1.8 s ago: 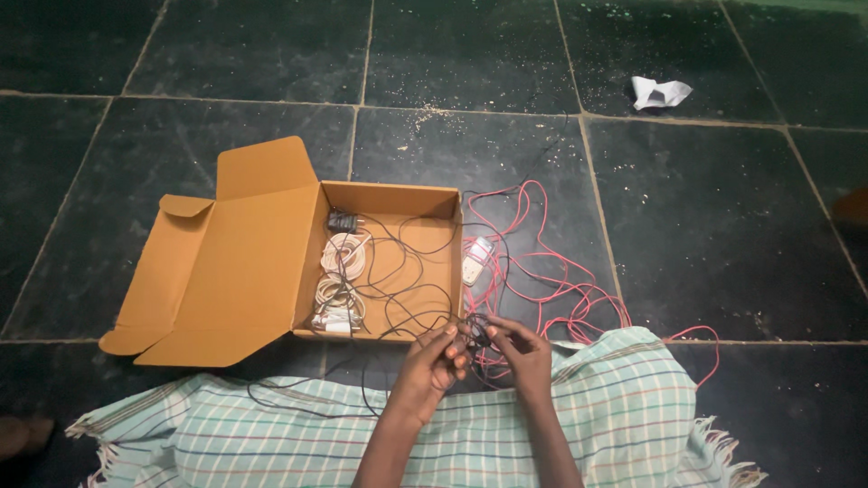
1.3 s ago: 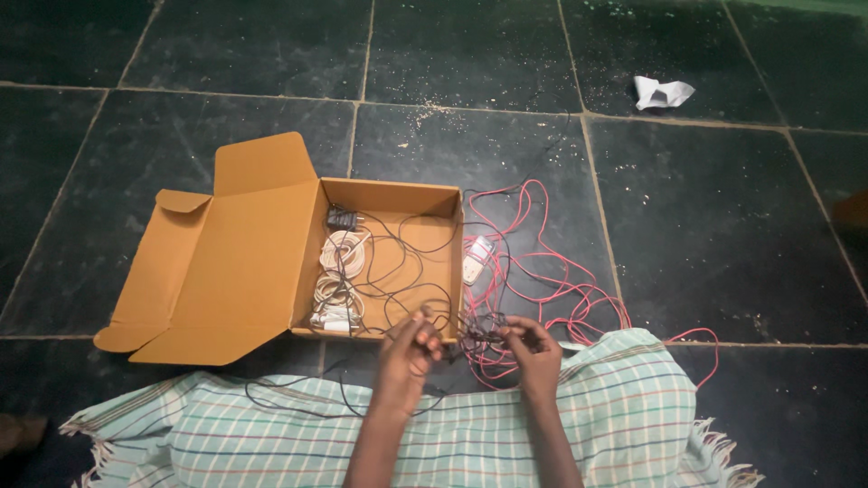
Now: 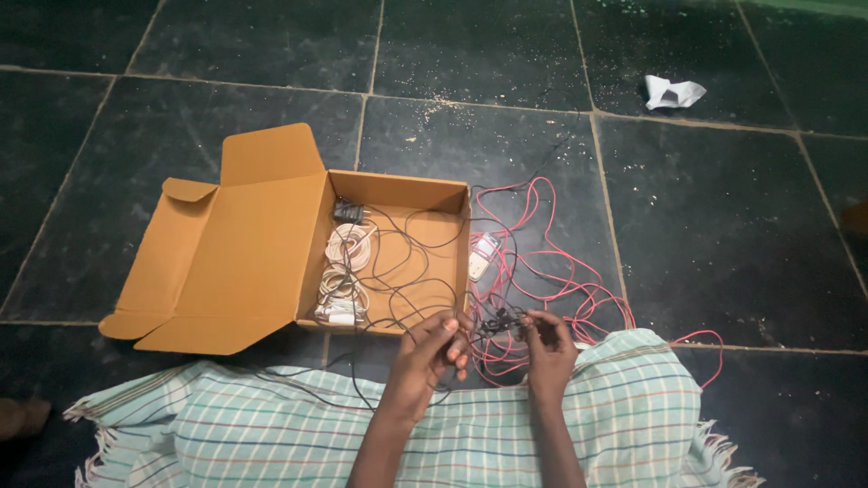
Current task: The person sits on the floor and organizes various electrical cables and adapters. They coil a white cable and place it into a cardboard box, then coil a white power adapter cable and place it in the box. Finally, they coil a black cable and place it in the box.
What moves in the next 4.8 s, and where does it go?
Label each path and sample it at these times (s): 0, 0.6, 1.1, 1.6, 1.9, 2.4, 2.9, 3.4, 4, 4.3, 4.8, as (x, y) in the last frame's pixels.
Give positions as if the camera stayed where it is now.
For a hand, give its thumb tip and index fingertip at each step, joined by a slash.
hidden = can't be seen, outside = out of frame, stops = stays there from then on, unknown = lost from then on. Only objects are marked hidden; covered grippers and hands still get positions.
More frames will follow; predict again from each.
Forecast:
tangled black cable: (491, 325) (485, 331) (484, 343) (475, 335) (478, 331) (469, 323) (454, 305) (464, 323) (456, 320) (428, 317) (429, 318)
left hand: (450, 323)/(468, 330) (361, 349)/(415, 281) (468, 338)/(465, 334) (470, 338)/(464, 332) (471, 332)/(469, 327) (442, 316)/(443, 311) (427, 310)/(430, 308) (430, 319)/(436, 319) (345, 307)/(353, 304) (257, 316)/(259, 303) (319, 305)/(323, 302)
right hand: (528, 323)/(533, 312) (511, 326)/(510, 316) (500, 328)/(499, 319) (478, 346)/(482, 323) (479, 337)/(488, 318) (488, 336)/(491, 312) (522, 322)/(521, 319) (480, 317)/(480, 306) (494, 312)/(493, 308) (528, 306)/(527, 299) (519, 304)/(517, 296)

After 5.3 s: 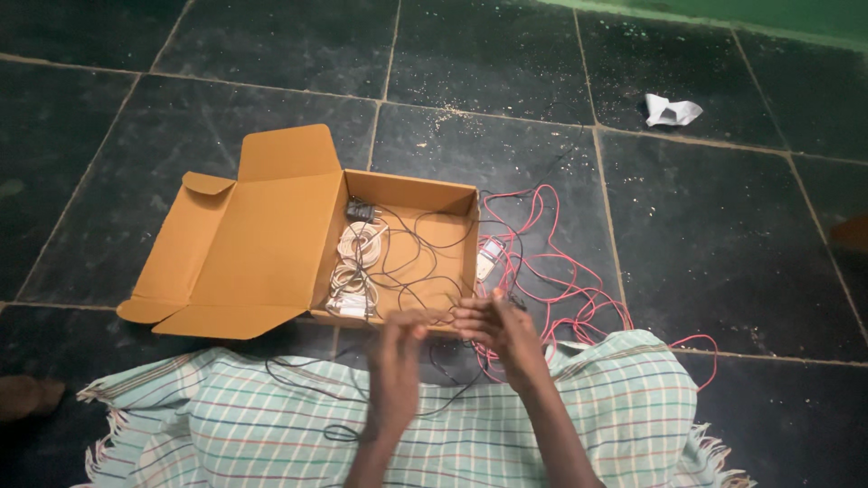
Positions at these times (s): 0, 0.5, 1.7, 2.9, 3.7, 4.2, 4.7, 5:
tangled black cable: (454, 314) (468, 322) (467, 325) (449, 336) (454, 342) (451, 342) (461, 334) (459, 335)
left hand: (420, 326)/(428, 323) (470, 426)/(467, 388) (455, 342)/(472, 337) (433, 329)/(449, 319) (445, 347)/(460, 324) (443, 340)/(456, 314) (456, 350)/(462, 303) (453, 354)/(454, 306)
right hand: (498, 295)/(467, 306) (483, 311)/(473, 307) (480, 312)/(474, 310) (462, 347)/(464, 341) (471, 357)/(473, 362) (466, 357)/(471, 352) (469, 349)/(474, 342) (465, 351)/(471, 344)

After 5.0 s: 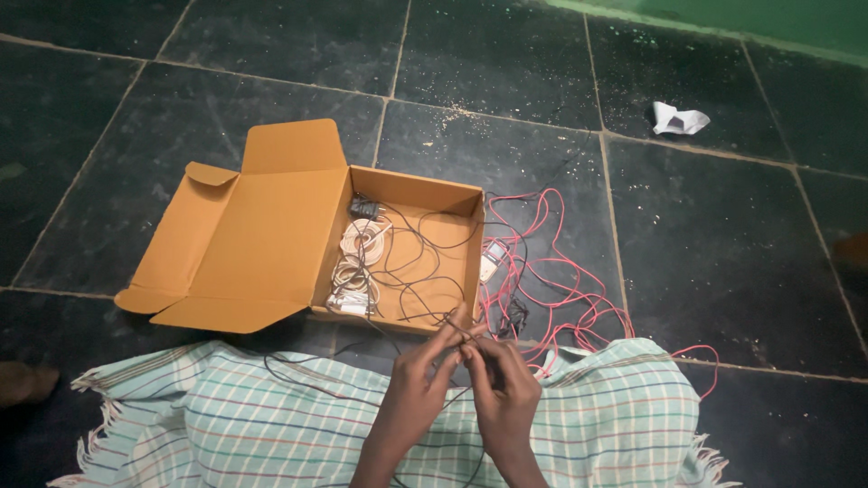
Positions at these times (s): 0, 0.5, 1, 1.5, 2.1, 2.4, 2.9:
tangled black cable: (464, 335) (462, 339) (462, 346) (448, 358) (447, 352) (441, 353) (460, 358)
left hand: (458, 354)/(460, 306) (452, 344)/(455, 336) (454, 348)/(463, 336) (434, 349)/(449, 333) (439, 364)/(454, 329) (437, 362)/(452, 331) (456, 376)/(473, 371)
right hand: (470, 351)/(475, 344) (480, 354)/(480, 345) (479, 363)/(479, 354) (473, 385)/(470, 382) (469, 371)/(463, 365) (456, 375)/(452, 389) (473, 354)/(469, 355)

